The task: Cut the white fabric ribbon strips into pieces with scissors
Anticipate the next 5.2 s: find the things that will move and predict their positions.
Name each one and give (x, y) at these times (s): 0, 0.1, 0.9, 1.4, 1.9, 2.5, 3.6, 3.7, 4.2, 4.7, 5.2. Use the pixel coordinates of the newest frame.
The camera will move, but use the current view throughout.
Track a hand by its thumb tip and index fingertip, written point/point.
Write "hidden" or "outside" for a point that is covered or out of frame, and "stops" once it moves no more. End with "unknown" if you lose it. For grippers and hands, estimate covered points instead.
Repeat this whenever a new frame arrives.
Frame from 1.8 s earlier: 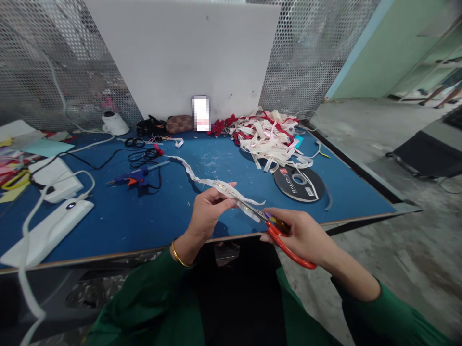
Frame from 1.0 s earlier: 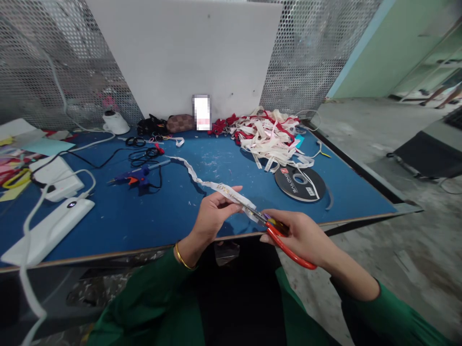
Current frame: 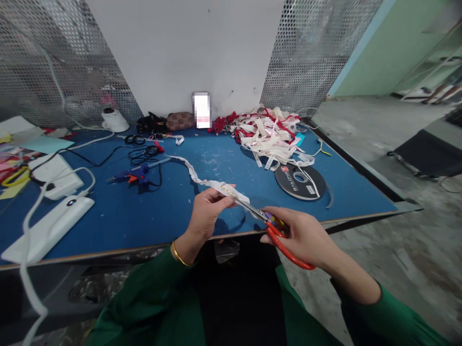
left hand: (237, 197)/(234, 189) (238, 198)/(235, 188) (242, 203)/(239, 187) (242, 204)/(239, 187) (242, 205)/(239, 188) (233, 196)/(231, 192) (241, 204)/(238, 190) (241, 204)/(239, 190) (230, 195)/(230, 188) (237, 201)/(234, 190) (235, 197)/(232, 184)
right hand: (262, 235)/(261, 212) (262, 234)/(260, 212) (261, 236)/(259, 214) (261, 238)/(259, 217) (262, 236)/(261, 224) (263, 237)/(262, 219) (258, 238)/(258, 222) (259, 237)/(258, 223) (266, 237)/(262, 222) (261, 237)/(259, 216) (260, 237)/(259, 218)

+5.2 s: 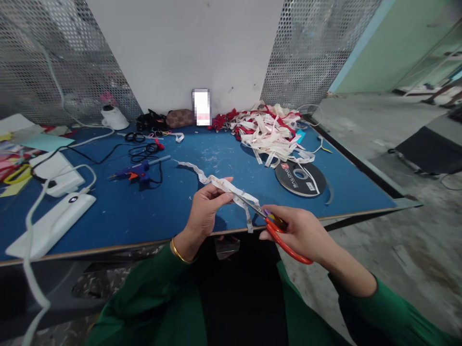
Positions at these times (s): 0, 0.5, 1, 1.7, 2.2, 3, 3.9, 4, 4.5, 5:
long white fabric ribbon: (227, 186) (227, 186) (226, 189) (227, 191) (228, 192) (231, 196) (228, 198) (228, 198) (228, 193) (230, 195)
left hand: (236, 193)/(232, 180) (238, 196)/(234, 180) (225, 186)/(226, 182) (233, 198)/(230, 185) (232, 198)/(230, 185) (238, 203)/(236, 190) (239, 209)/(239, 194) (237, 209)/(237, 192) (227, 192)/(223, 189) (223, 188)/(218, 189)

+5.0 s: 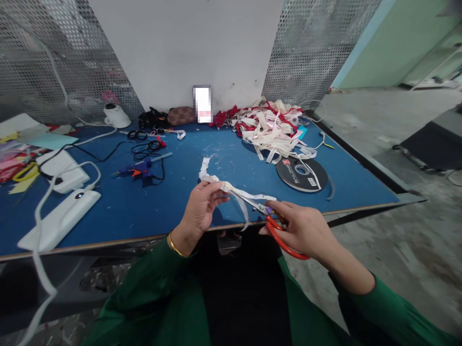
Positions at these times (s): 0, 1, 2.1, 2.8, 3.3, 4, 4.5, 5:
left hand: (225, 183)/(219, 184) (231, 194)/(223, 190) (236, 196)/(232, 185) (226, 187)/(224, 184) (228, 194)/(226, 187) (234, 194)/(231, 186) (236, 197)/(234, 186) (229, 193)/(225, 184)
right hand: (263, 225)/(265, 208) (257, 227)/(258, 207) (255, 228)/(258, 215) (257, 224)/(259, 210) stops

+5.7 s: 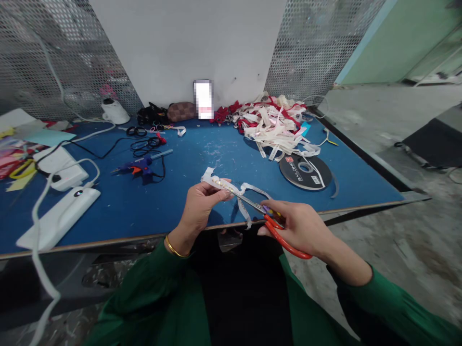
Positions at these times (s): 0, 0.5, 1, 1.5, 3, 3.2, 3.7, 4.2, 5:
red and yellow handled scissors: (269, 216) (265, 201) (234, 157) (237, 163) stops
long white fabric ribbon: (237, 191) (236, 179) (215, 148) (213, 150) stops
left hand: (232, 192)/(229, 184) (229, 177)/(227, 166) (206, 137)/(202, 128) (211, 146)/(207, 137) (206, 143)/(206, 140) (207, 144)/(205, 139) (210, 147)/(208, 139) (213, 151)/(211, 141) (209, 147)/(209, 139)
right hand: (259, 228)/(260, 209) (256, 210)/(258, 196) (224, 165)/(233, 160) (229, 170)/(233, 164) stops

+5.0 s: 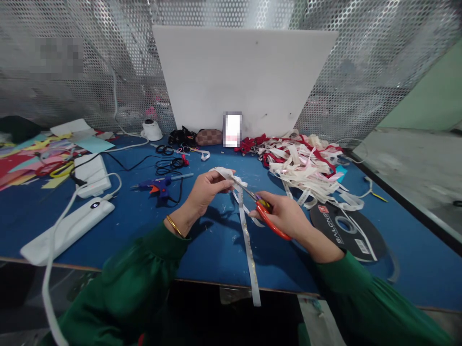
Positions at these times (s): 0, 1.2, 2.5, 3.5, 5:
left hand: (235, 182)/(236, 173) (235, 181)/(230, 164) (230, 177)/(231, 170) stops

